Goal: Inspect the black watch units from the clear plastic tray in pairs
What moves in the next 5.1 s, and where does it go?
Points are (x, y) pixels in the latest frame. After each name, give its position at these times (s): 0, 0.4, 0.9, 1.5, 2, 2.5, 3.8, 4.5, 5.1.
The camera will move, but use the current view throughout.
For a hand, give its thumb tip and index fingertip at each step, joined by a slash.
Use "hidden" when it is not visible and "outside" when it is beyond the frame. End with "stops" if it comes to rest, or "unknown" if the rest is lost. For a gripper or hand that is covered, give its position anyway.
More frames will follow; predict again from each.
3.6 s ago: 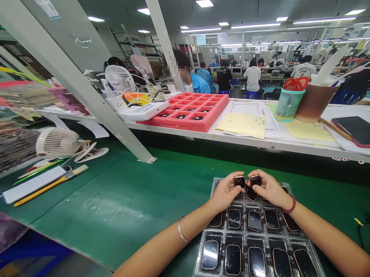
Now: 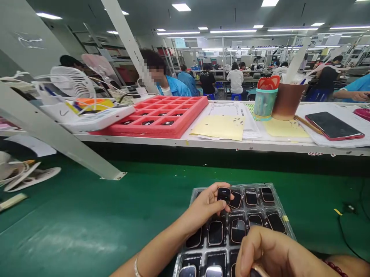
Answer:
black smartwatch with rose-gold rim: (224, 195) (213, 192) outside (207, 200) (214, 190) (217, 184) (224, 195) (210, 193) (204, 198)
black smartwatch with rose-gold rim: (256, 272) (240, 188) (239, 189) (238, 191) (237, 189) (235, 183) (235, 192) (237, 193) hidden
left hand: (230, 203)/(230, 188) (221, 199)/(222, 184) outside/(189, 211) (210, 212)/(218, 187) (220, 196)/(222, 186) (220, 188)/(222, 172) (225, 195)/(227, 183) (214, 187)/(215, 184) (230, 201)/(232, 194)
right hand: outside/(242, 270) (238, 191)/(231, 180) (291, 268)/(254, 212) (241, 202)/(231, 187) (234, 194)/(228, 184) (236, 188)/(231, 173) (236, 197)/(231, 185) (232, 191)/(229, 188) (248, 194)/(250, 195)

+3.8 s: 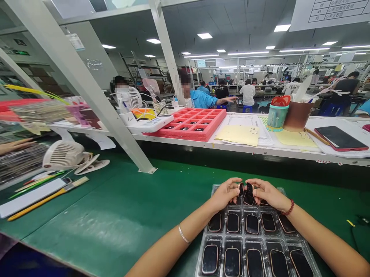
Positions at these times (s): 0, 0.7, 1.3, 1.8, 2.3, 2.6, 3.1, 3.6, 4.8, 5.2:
black smartwatch with rose-gold rim: (240, 189) (229, 188) (224, 191) (220, 193) stops
black smartwatch with rose-gold rim: (248, 199) (248, 199) (248, 199) (249, 185) (250, 190) (249, 189) (248, 194) (248, 194) (246, 190) (245, 191)
black smartwatch with rose-gold rim: (263, 201) (263, 201) (265, 198) (265, 188) (261, 191) (261, 190) (265, 195) (264, 196) stops
left hand: (242, 190)/(242, 182) (232, 184)/(232, 182) (244, 197)/(246, 192) (255, 185)/(256, 180) (252, 188)/(253, 182) (251, 192)/(253, 182) (252, 189)/(254, 189) (252, 194)/(254, 190) (252, 197)/(252, 188) (249, 195)/(251, 187)
right hand: (251, 193)/(245, 184) (247, 188)/(244, 186) (261, 193)/(262, 195) (264, 186)/(260, 182) (265, 190)/(258, 184) (264, 190)/(257, 182) (264, 190)/(259, 191) (261, 194)/(257, 192) (262, 201)/(256, 191) (263, 201)/(256, 194)

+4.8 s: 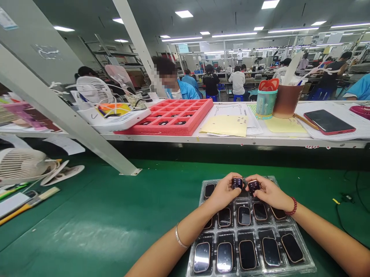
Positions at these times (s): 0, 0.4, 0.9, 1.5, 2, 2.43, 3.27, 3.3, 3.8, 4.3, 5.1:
left hand: (243, 190)/(243, 180) (240, 189)/(242, 179) (241, 182)/(244, 179) (242, 190)/(244, 179) (242, 187)/(245, 183) (243, 186)/(245, 183) (241, 187)/(242, 178) (241, 187)/(242, 178) (241, 190)/(243, 178) (240, 189)/(243, 178) (237, 192)/(243, 176)
right hand: (254, 193)/(246, 183) (254, 193)/(247, 186) (254, 185)/(247, 184) (255, 194)/(246, 183) (253, 188)/(247, 185) (253, 188)/(246, 185) (254, 193)/(245, 184) (254, 193)/(245, 184) (254, 191)/(246, 183) stops

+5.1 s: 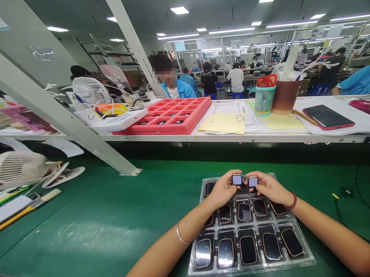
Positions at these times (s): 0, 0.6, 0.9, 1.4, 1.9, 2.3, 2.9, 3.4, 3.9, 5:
left hand: (237, 189)/(242, 173) (241, 187)/(244, 174) (240, 187)/(243, 172) (241, 186)/(243, 173) (242, 183)/(242, 179) (240, 177)/(243, 180) (241, 186)/(243, 174) stops
right hand: (256, 188)/(246, 177) (254, 188)/(246, 178) (254, 187)/(246, 179) (254, 188)/(246, 180) (253, 183)/(247, 182) (253, 184)/(249, 186) (253, 189)/(247, 180) (253, 189)/(246, 179) (253, 191)/(248, 183) (254, 188)/(248, 179)

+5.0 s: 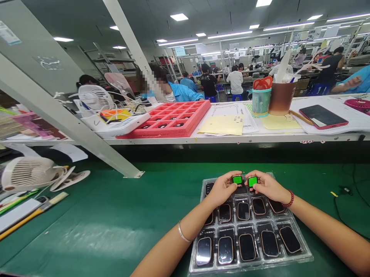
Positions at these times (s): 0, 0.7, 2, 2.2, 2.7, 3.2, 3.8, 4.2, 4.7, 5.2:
black smartwatch with rose-gold rim: (237, 180) (235, 179) (229, 169) (230, 169) (239, 183) stops
black smartwatch with rose-gold rim: (253, 182) (251, 181) (258, 168) (257, 168) (255, 181) (254, 182) stops
left hand: (241, 184)/(242, 173) (239, 183)/(241, 173) (223, 164)/(238, 171) (227, 166)/(237, 171) (243, 187)/(244, 177) (242, 186)/(243, 176) (241, 187)/(244, 176) stops
right hand: (252, 187)/(246, 179) (253, 190)/(245, 178) (262, 164)/(249, 173) (260, 168)/(251, 171) (252, 188)/(248, 179) (252, 189)/(248, 180) (252, 189)/(247, 181) stops

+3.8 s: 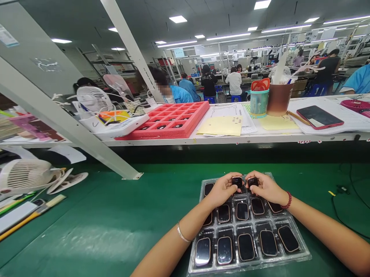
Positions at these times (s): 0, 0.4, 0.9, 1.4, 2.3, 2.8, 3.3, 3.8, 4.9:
right hand: (251, 189)/(246, 181) (251, 189)/(246, 182) (251, 190)/(245, 182) (252, 191)/(245, 184) (252, 190)/(243, 184) (250, 189)/(244, 186) (252, 191)/(244, 185) (252, 192)/(243, 185) (253, 179)/(246, 167)

